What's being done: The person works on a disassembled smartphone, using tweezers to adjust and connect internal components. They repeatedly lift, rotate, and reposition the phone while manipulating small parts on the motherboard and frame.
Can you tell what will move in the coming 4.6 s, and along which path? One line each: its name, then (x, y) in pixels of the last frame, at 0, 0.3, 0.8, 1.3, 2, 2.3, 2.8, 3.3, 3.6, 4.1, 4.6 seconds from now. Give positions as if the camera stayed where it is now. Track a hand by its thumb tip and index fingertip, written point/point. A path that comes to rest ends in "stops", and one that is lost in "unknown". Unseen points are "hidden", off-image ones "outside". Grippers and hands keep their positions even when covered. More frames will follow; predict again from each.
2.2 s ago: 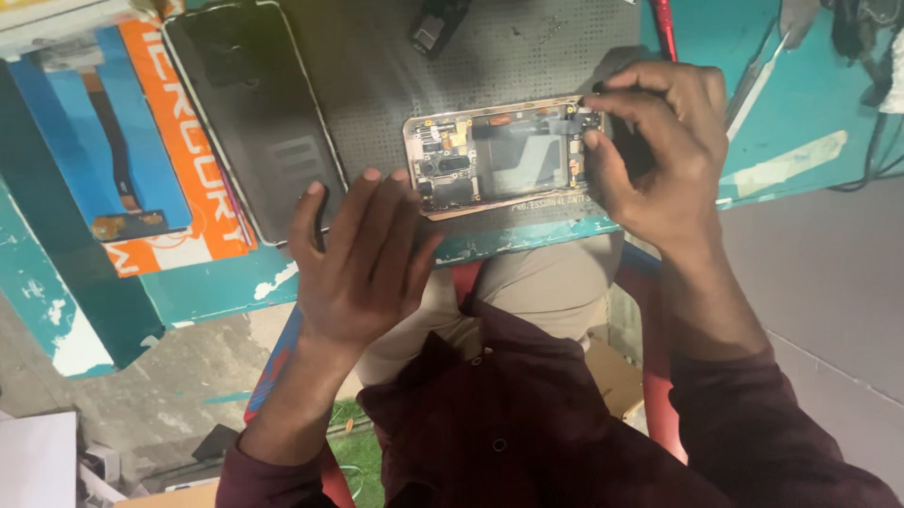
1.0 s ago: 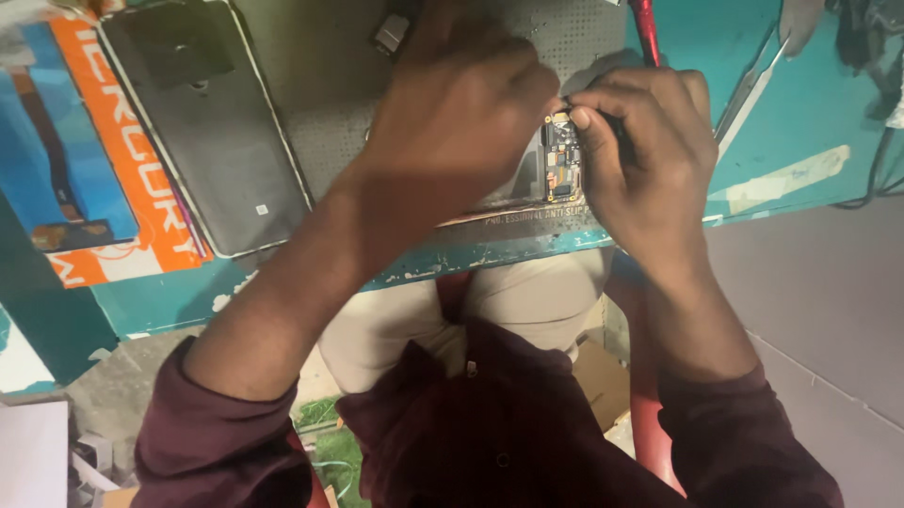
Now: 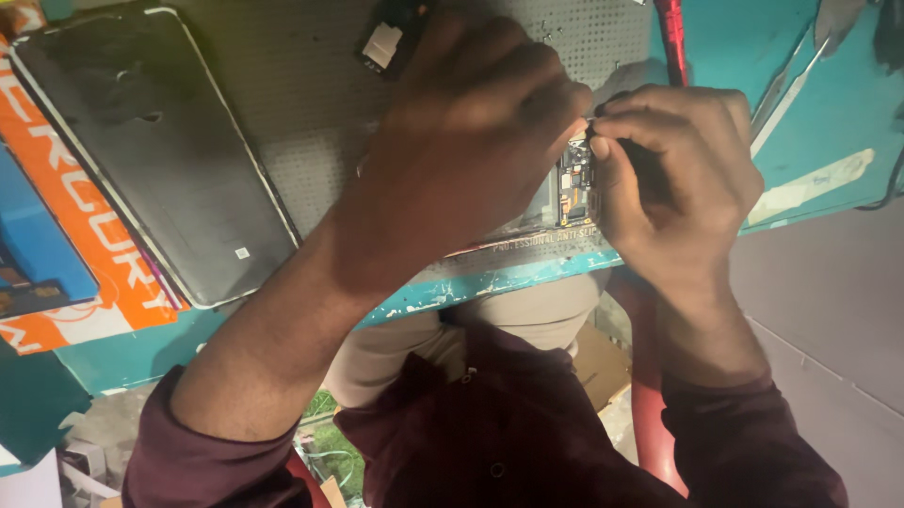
black flex ribbon cable: hidden hidden hidden hidden (645, 131) (633, 155) hidden hidden hidden (325, 97) hidden
left hand: (564, 128)/(562, 115) (568, 127)/(562, 122) (563, 129)/(561, 110) (555, 131)/(565, 101) (621, 163)/(656, 80) (620, 172)/(665, 103) (541, 111)/(534, 90) (166, 90)/(200, 43) (215, 66)/(232, 42) (250, 86)/(259, 68) (328, 70)/(327, 65)
right hand: (607, 135)/(612, 133) (603, 140)/(608, 136) (594, 141)/(604, 137) (596, 143)/(603, 144) (634, 172)/(685, 118) (647, 159)/(663, 144) (703, 131)/(696, 120) (666, 120)/(676, 107) (649, 129)/(660, 106) (646, 145)/(659, 111) (637, 145)/(646, 120)

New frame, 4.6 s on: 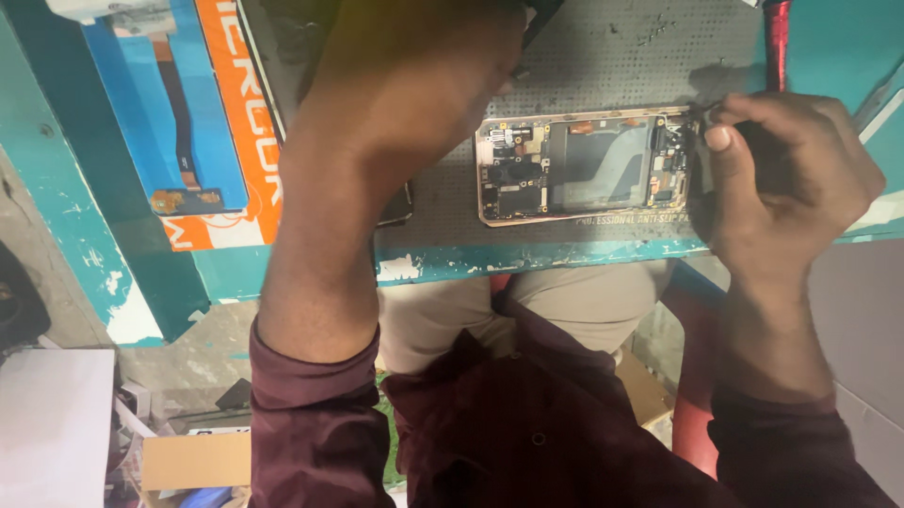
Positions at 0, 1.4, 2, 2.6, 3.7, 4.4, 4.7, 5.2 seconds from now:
left hand: (486, 49)/(485, 46) (685, 492)/(699, 461) outside outside/(642, 491) (494, 232)/(505, 203) (502, 229)/(512, 196) (489, 228)/(508, 191) (500, 218)/(498, 189)
right hand: (724, 143)/(736, 123) (749, 113)/(765, 101) (745, 108)/(760, 102) (726, 132)/(718, 116) (711, 134)/(681, 137) (716, 129)/(694, 128) (723, 133)/(695, 129) (728, 123)/(702, 114)

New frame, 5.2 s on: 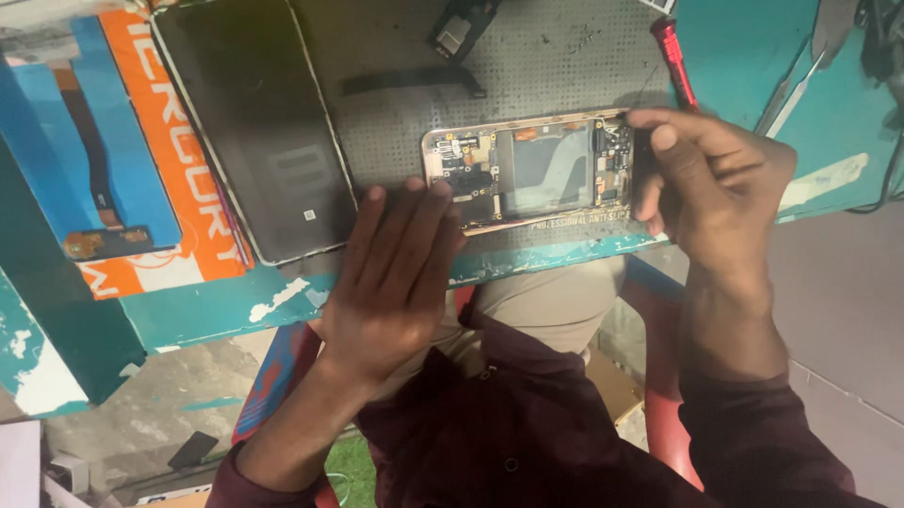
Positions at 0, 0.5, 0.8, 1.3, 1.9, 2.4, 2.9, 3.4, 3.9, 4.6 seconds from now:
open phone chassis with copper rim: (528, 171) (528, 171) (528, 171) (532, 178) (532, 170) (528, 172) (606, 130) (711, 88) (719, 88) (723, 57)
phone display panel with copper backing: hidden hidden hidden (485, 227) (485, 227) (485, 227) (485, 227) (522, 176) (545, 179) (486, 213)
left hand: (457, 239)/(451, 211) (455, 241)/(449, 209) (456, 239)/(444, 208) (455, 237)/(445, 207) (433, 237)/(441, 206) (443, 225)/(424, 191) (440, 233)/(421, 192) (492, 238)/(493, 128) (504, 217)/(512, 142) (412, 198)/(455, 184)
right hand: (661, 129)/(636, 122) (649, 131)/(661, 101) (580, 247)/(653, 83) (568, 239)/(660, 127) (559, 235)/(671, 90) (560, 228)/(725, 119) (615, 201)/(891, 37) (743, 135)/outside (766, 118)/outside (765, 121)/(776, 9)

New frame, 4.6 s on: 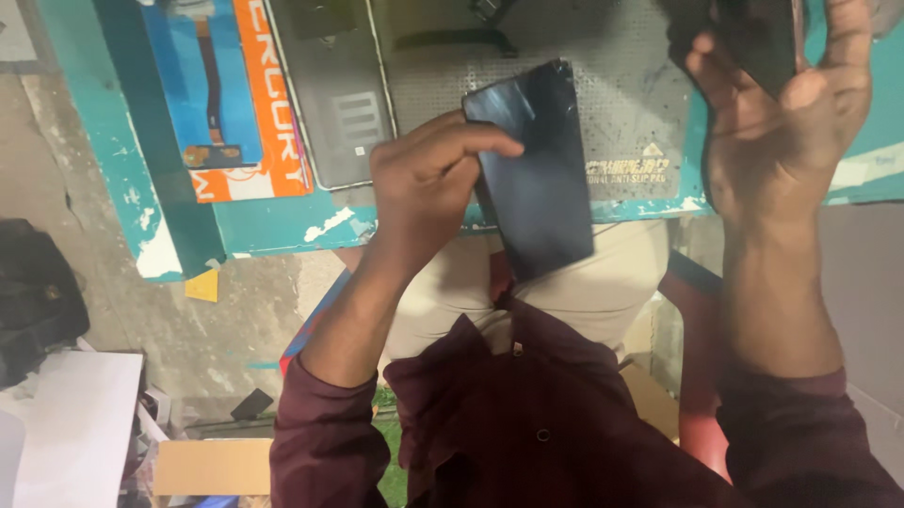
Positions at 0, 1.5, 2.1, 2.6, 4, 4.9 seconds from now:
open phone chassis with copper rim: (759, 40) (666, 63) (609, 90) (640, 42) (660, 16) (646, 31)
phone display panel with copper backing: (534, 169) (519, 156) (512, 150) (554, 169) stops
left hand: (472, 153)/(510, 137) (503, 225)/(461, 149) (536, 186)/(525, 114) (568, 29)/(598, 12) (591, 55)/(623, 47) (571, 45)/(614, 28)
right hand: (795, 90)/(814, 4) (690, 126)/outside (604, 182)/(864, 112) (650, 154)/(885, 32) (697, 119)/(700, 61) (684, 154)/(681, 120)

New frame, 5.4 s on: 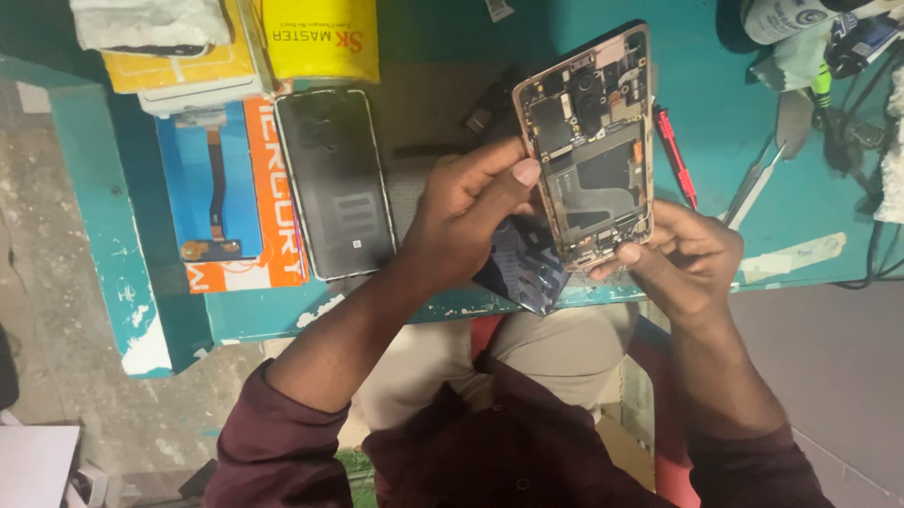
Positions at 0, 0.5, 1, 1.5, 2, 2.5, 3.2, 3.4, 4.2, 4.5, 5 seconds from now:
open phone chassis with copper rim: (590, 147) (598, 149) (602, 147) (629, 161) (627, 165) (621, 160) (623, 163) (623, 164) (622, 166) (618, 165) (618, 176)
left hand: (530, 169)/(563, 147) (525, 174)/(562, 165) (533, 177)/(566, 174) (549, 209)/(561, 198) (548, 197)/(565, 187) (547, 205)/(562, 200) (545, 203)/(564, 200) (541, 202)/(563, 192) (552, 202)/(559, 205) (557, 199)/(563, 194) (513, 179)/(576, 164)
right hand: (628, 245)/(618, 203) (631, 244)/(621, 199) (637, 241)/(625, 207) (643, 245)/(660, 200) (641, 241)/(663, 195) (645, 238)/(650, 194) (647, 241)/(653, 195) (647, 238)/(652, 198) (648, 242)/(653, 194) (649, 241)/(649, 198) (710, 240)/(684, 189)

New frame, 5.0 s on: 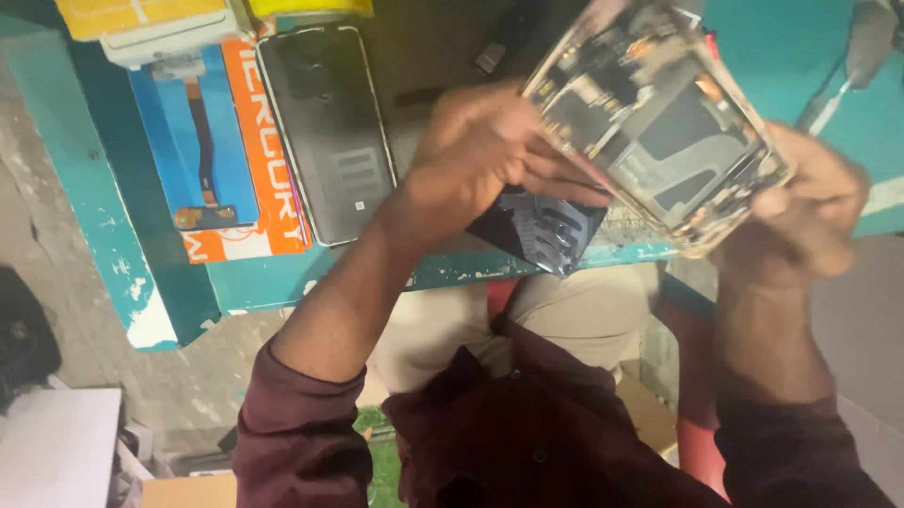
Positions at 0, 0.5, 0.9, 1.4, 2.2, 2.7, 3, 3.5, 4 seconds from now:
open phone chassis with copper rim: (657, 120) (648, 63) (662, 94) (661, 104) (664, 112) (655, 114) (652, 115) (653, 125) (649, 130)
left hand: (524, 126)/(604, 106) (586, 114)/(602, 49) (599, 142)/(601, 85) (604, 160)/(606, 107) (614, 172)/(618, 114) (613, 171)/(612, 117) (610, 169)/(607, 118) (613, 176)/(615, 123) (616, 175)/(612, 121)
right hand: (764, 196)/(735, 135) (870, 87)/(779, 31) (712, 139)/(676, 76) (702, 146)/(671, 104) (699, 150)/(687, 107) (693, 139)/(682, 109) (714, 152)/(682, 123) (710, 154)/(677, 143) (704, 146)/(673, 142)

